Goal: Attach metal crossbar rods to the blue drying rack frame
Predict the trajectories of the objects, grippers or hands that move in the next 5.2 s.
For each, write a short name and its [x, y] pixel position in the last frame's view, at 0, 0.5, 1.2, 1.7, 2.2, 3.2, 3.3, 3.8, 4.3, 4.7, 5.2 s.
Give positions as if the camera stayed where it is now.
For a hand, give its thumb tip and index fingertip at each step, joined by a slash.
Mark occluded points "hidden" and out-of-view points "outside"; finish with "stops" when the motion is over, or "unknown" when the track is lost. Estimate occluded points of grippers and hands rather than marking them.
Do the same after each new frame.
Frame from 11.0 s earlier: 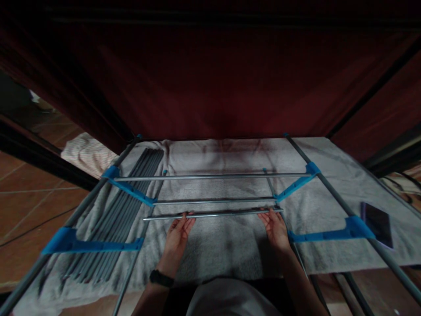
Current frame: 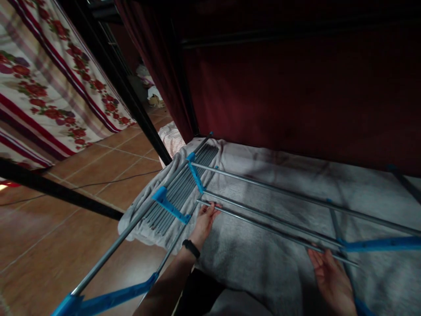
silver metal crossbar rod: [264, 226] [265, 227] [263, 226] [258, 221] stops
right hand: [325, 250]/[322, 254] [326, 251]/[323, 253] [326, 250]/[324, 256] [326, 249]/[326, 253] [327, 248]/[326, 253] [325, 240]/[322, 247] [323, 239]/[322, 246] [323, 242]/[323, 245] [326, 241]/[323, 247] [323, 241]/[321, 243] [322, 240]/[322, 248]

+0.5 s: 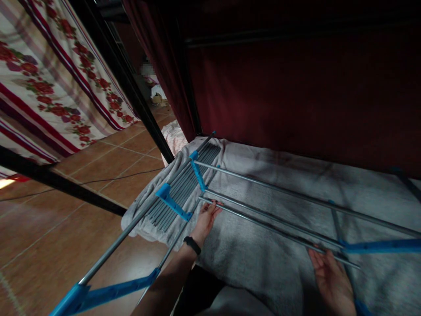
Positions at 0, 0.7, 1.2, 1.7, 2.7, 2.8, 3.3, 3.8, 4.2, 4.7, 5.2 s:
silver metal crossbar rod: [266, 226] [263, 225] [259, 221] [258, 220] stops
right hand: [326, 251]/[324, 254] [326, 251]/[325, 256] [327, 249]/[326, 253] [327, 248]/[326, 253] [325, 241]/[323, 247] [324, 240]/[323, 247] [323, 242]/[324, 245] [326, 241]/[323, 247] [323, 242]/[322, 244] [323, 241]/[323, 248] [322, 242]/[323, 247]

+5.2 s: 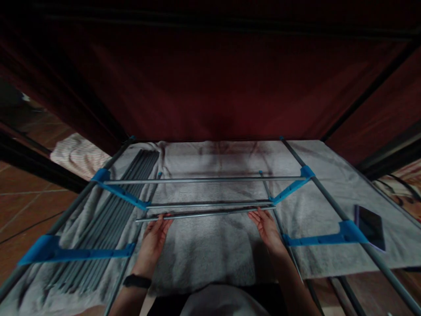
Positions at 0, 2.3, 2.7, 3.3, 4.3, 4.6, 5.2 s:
silver metal crossbar rod: [208, 214] [217, 221] [215, 221] [213, 221] [196, 216] [198, 217] [188, 217]
left hand: [164, 218]/[160, 218] [158, 221]/[151, 220] [165, 219]/[162, 219] [181, 222]/[179, 221] [179, 217]/[176, 214] [180, 217]/[177, 214] [187, 218]/[184, 215]

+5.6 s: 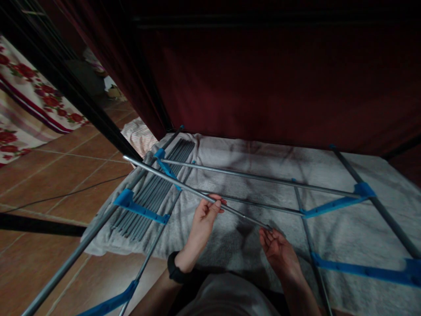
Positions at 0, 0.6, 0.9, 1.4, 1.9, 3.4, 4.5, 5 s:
silver metal crossbar rod: [216, 202] [207, 197] [205, 195] [204, 194] [201, 193] [210, 187] [236, 197] [239, 207]
left hand: [221, 201]/[220, 199] [206, 193]/[208, 190] [204, 191]/[206, 187] [209, 192]/[207, 186] [211, 194]/[209, 186] [228, 207]/[224, 193] [228, 211]/[233, 204] [225, 214]/[233, 208]
right hand: [270, 230]/[272, 232] [275, 234]/[276, 232] [274, 233]/[273, 229] [269, 237]/[267, 231] [261, 237]/[260, 235] [236, 247]/[233, 241] [242, 243]/[239, 242] [249, 238]/[245, 238]

